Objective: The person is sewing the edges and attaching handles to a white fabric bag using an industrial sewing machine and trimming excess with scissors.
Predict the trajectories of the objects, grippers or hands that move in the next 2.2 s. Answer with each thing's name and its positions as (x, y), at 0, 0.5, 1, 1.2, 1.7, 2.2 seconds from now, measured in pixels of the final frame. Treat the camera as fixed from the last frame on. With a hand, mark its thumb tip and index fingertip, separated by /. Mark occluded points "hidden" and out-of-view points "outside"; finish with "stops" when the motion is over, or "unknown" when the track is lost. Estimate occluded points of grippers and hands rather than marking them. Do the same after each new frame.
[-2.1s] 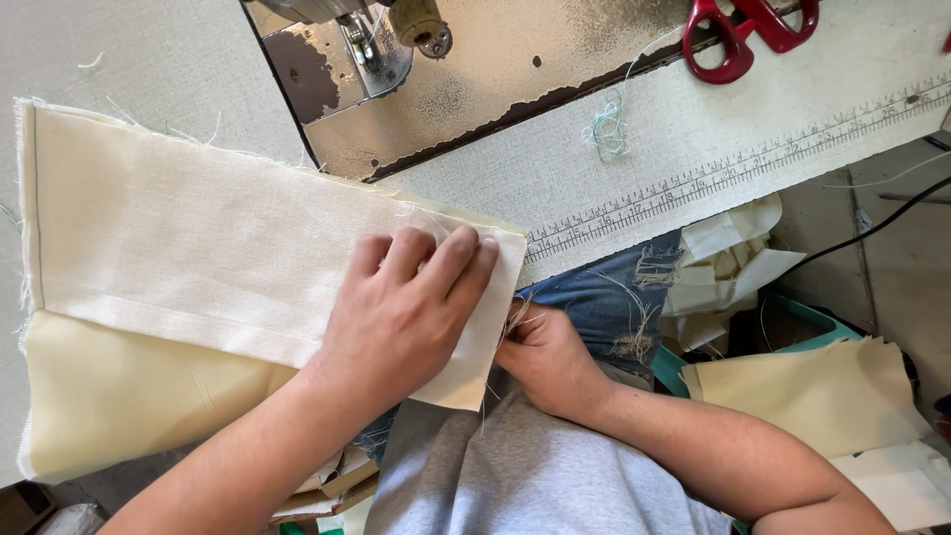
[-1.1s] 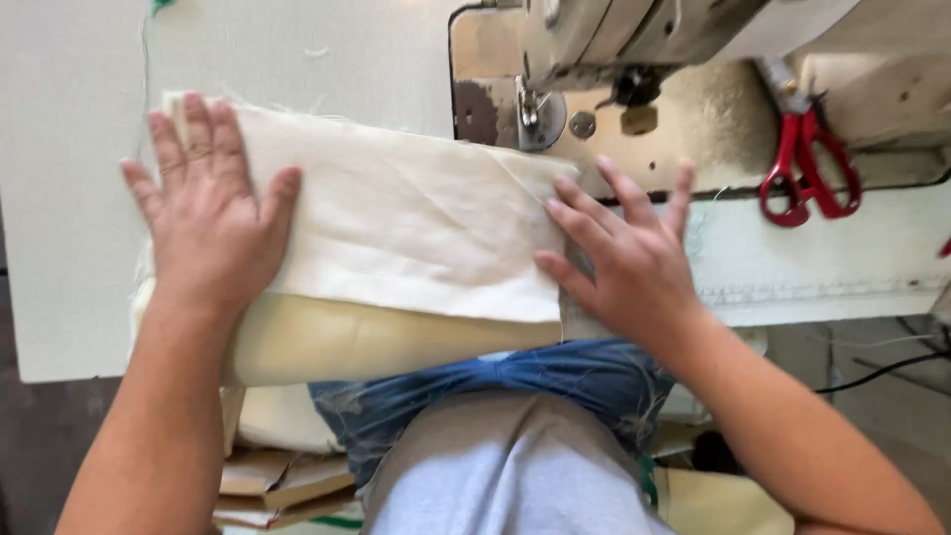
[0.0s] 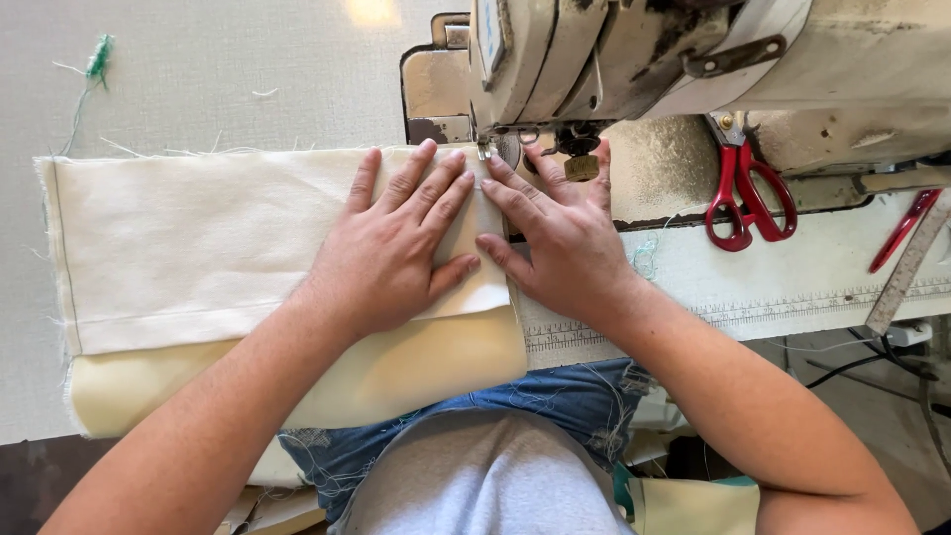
white and cream fabric bag with green handles: (285, 282) (278, 283) (291, 291) (301, 304) (310, 305) (285, 305)
left hand: (479, 261)/(470, 171) (482, 268)/(482, 176) (467, 283)/(461, 284) (464, 302)/(471, 298) (483, 315)/(483, 303) (480, 341)/(480, 296)
right hand: (480, 238)/(485, 186) (528, 199)/(554, 204) (491, 414)/(482, 396) (485, 429)/(504, 444) (486, 409)/(483, 402) (478, 408)/(469, 400)

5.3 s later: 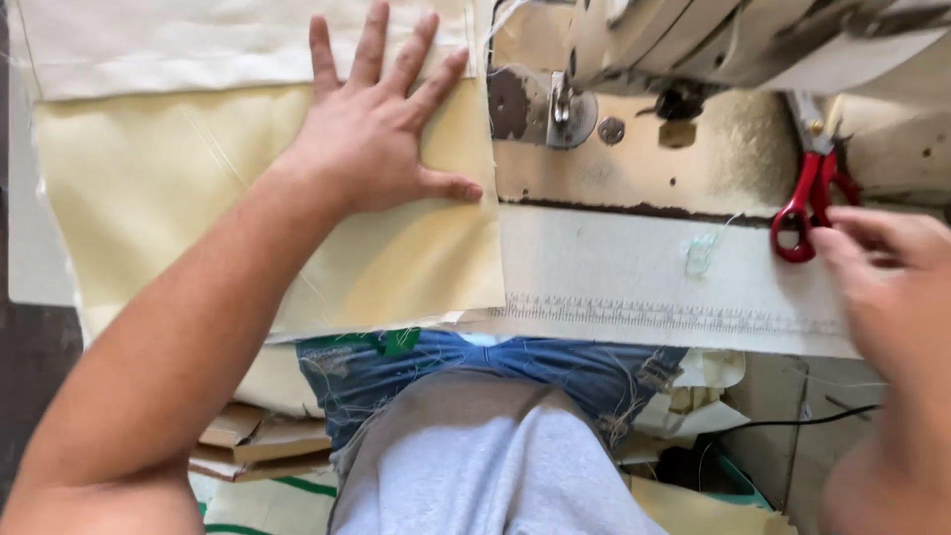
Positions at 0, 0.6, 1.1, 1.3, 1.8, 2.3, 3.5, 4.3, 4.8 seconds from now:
white and cream fabric bag with green handles: (267, 134) (243, 179) (276, 257) (294, 272) (297, 253) (290, 296) (280, 274) (251, 298) (189, 304)
red-handled scissors: (814, 166) (804, 184) (600, 400) (566, 385) (549, 366) (532, 381) (524, 330) (557, 267) (776, 196)
left hand: (493, 194)/(471, 47) (464, 173)/(448, 68) (504, 270)/(466, 149) (504, 298)/(456, 173) (496, 290)/(449, 167) (467, 275)/(435, 167) (467, 269)/(424, 161) (422, 245)/(391, 155) (213, 325)/(219, 316)
right hand: (795, 236)/(823, 205) (806, 257)/(813, 225) (596, 461)/(607, 462) (546, 439)/(574, 437) (519, 414)/(565, 425) (508, 433)/(533, 434) (489, 375)/(521, 383) (535, 315)/(558, 331) (772, 262)/(785, 230)

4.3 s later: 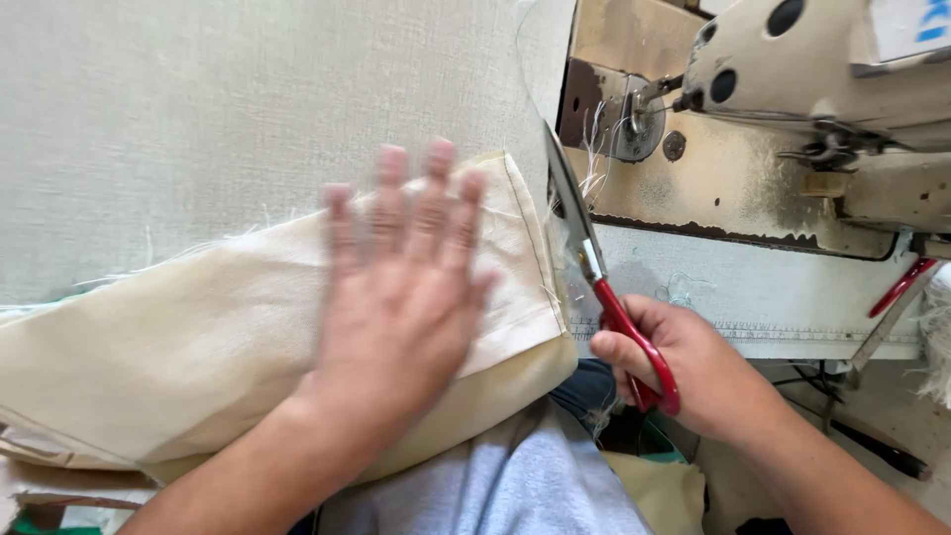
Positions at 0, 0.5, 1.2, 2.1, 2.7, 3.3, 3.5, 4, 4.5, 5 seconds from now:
white and cream fabric bag with green handles: (290, 342) (219, 363) (156, 254) (421, 285) (518, 304) (495, 301) (464, 282) (477, 276) (468, 285) (480, 258)
red-handled scissors: (602, 285) (785, 220) (812, 217) stops
left hand: (496, 272)/(475, 166) (260, 391)/(250, 370) (337, 290)/(341, 52) (452, 239)/(366, 133) (491, 239)/(438, 117) (613, 289)/(621, 180) (605, 278)/(594, 150) (624, 290)/(645, 170) (621, 282)/(641, 168) (631, 250)/(632, 153)
right hand: (590, 339)/(611, 354) (796, 288)/(799, 256) (664, 147)/(668, 147) (631, 309)/(620, 265) (635, 257)/(682, 184) (681, 236)/(736, 176) (619, 255)/(659, 161) (661, 246)/(719, 159) (625, 239)/(661, 156) (618, 230)/(649, 137)

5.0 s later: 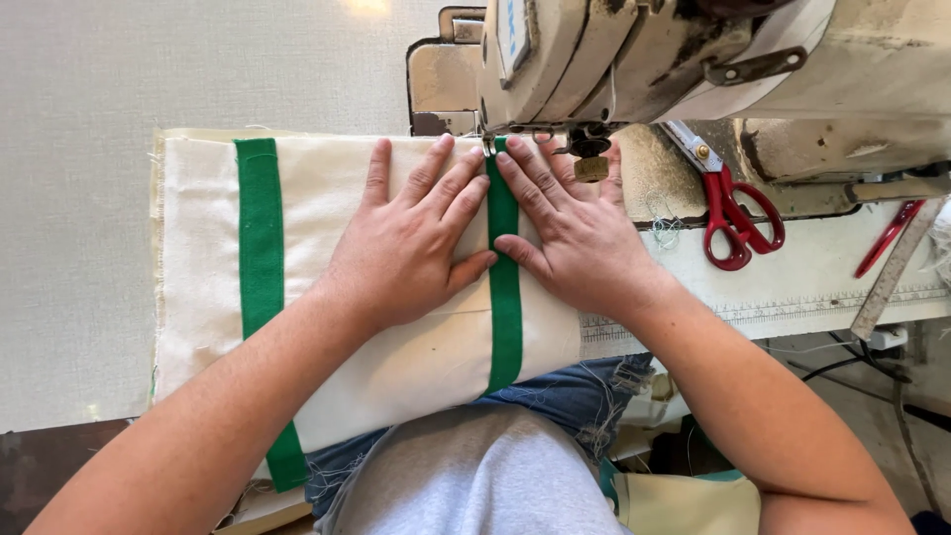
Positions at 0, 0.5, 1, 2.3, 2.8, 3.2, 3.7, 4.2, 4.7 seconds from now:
white and cream fabric bag with green handles: (364, 290) (366, 292) (364, 299) (367, 296) (369, 279) (370, 257) (371, 231) (373, 204) (370, 203)
left hand: (500, 256)/(488, 172) (499, 261)/(496, 171) (506, 271)/(503, 176) (490, 282)/(487, 202) (488, 271)/(481, 192) (489, 232)/(482, 147) (489, 181)/(477, 102) (490, 143)/(475, 68) (522, 198)/(489, 92)
right hand: (496, 241)/(500, 154) (494, 243)/(499, 154) (837, 208)/(868, 188) (494, 405)/(493, 330) (495, 404)/(493, 315) (501, 380)/(496, 277) (502, 337)/(495, 232) (496, 307)/(491, 197) (838, 201)/(880, 183)

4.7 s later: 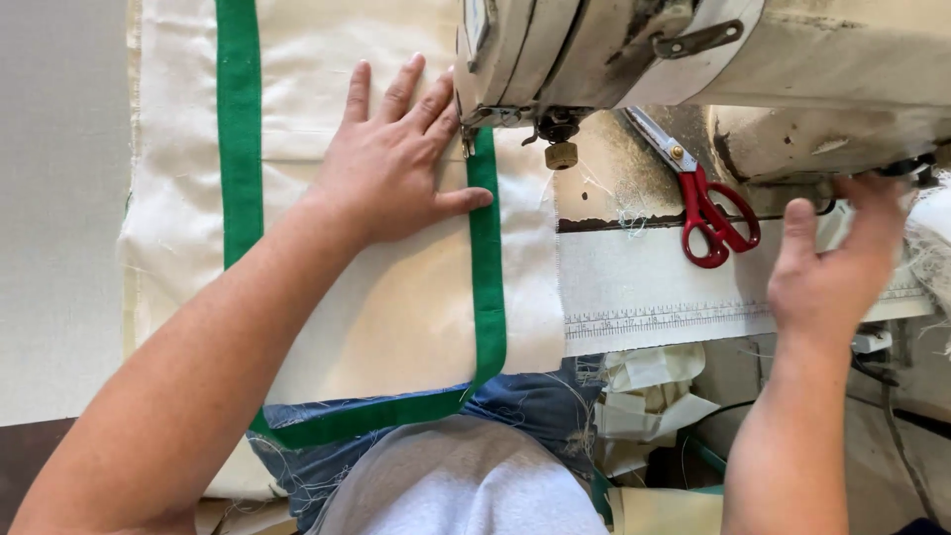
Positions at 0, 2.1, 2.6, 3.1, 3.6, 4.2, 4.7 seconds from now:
white and cream fabric bag with green handles: (349, 201) (30, 168) (17, 131) (71, 197) (121, 234) (54, 245) (147, 263)
red-handled scissors: (695, 183) (695, 183) (695, 183) (695, 183) (695, 183) (703, 235) (495, 397)
left hand: (498, 195)/(466, 95) (257, 117)/(136, 23) (213, 159)/(168, 81) (253, 340)/(247, 226) (348, 415)/(348, 307) (193, 257)/(241, 268) (333, 404)/(359, 340)
right hand: (801, 195)/(840, 179) (825, 349)/(758, 319) (262, 116)/(344, 151) (500, 248)/(520, 244) (557, 236)/(573, 179) (716, 292)/(711, 294) (490, 458)/(519, 456)

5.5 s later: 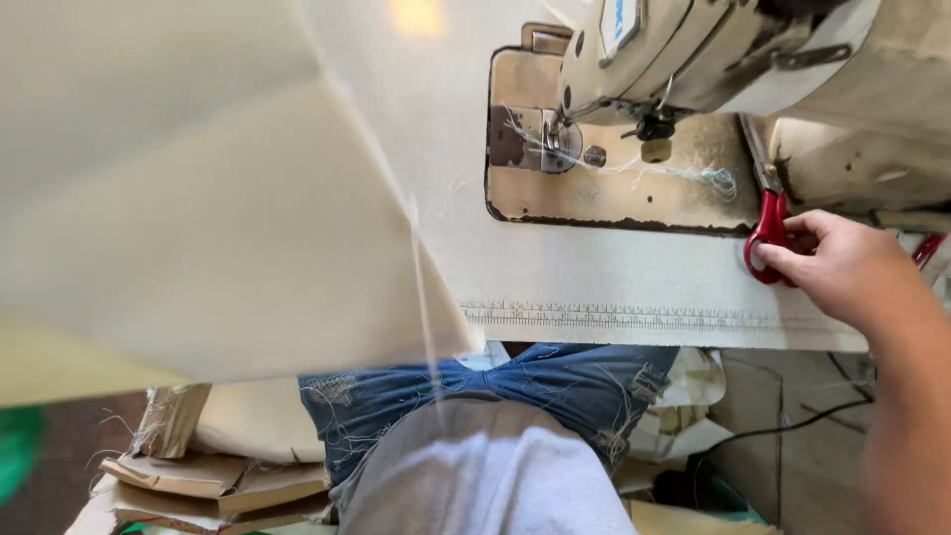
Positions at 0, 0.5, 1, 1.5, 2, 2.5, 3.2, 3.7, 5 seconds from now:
white and cream fabric bag with green handles: (258, 223) (241, 232) (268, 238) (207, 248) (245, 42) (262, 167) (317, 218) (316, 224) outside
right hand: (763, 255)/(776, 239) (645, 210)/(683, 166) (444, 317)/(442, 237) (332, 324)/(318, 240) (310, 127)/(368, 46) (459, 270)/(468, 181) (641, 223)/(647, 192) (458, 257)/(454, 227) outside

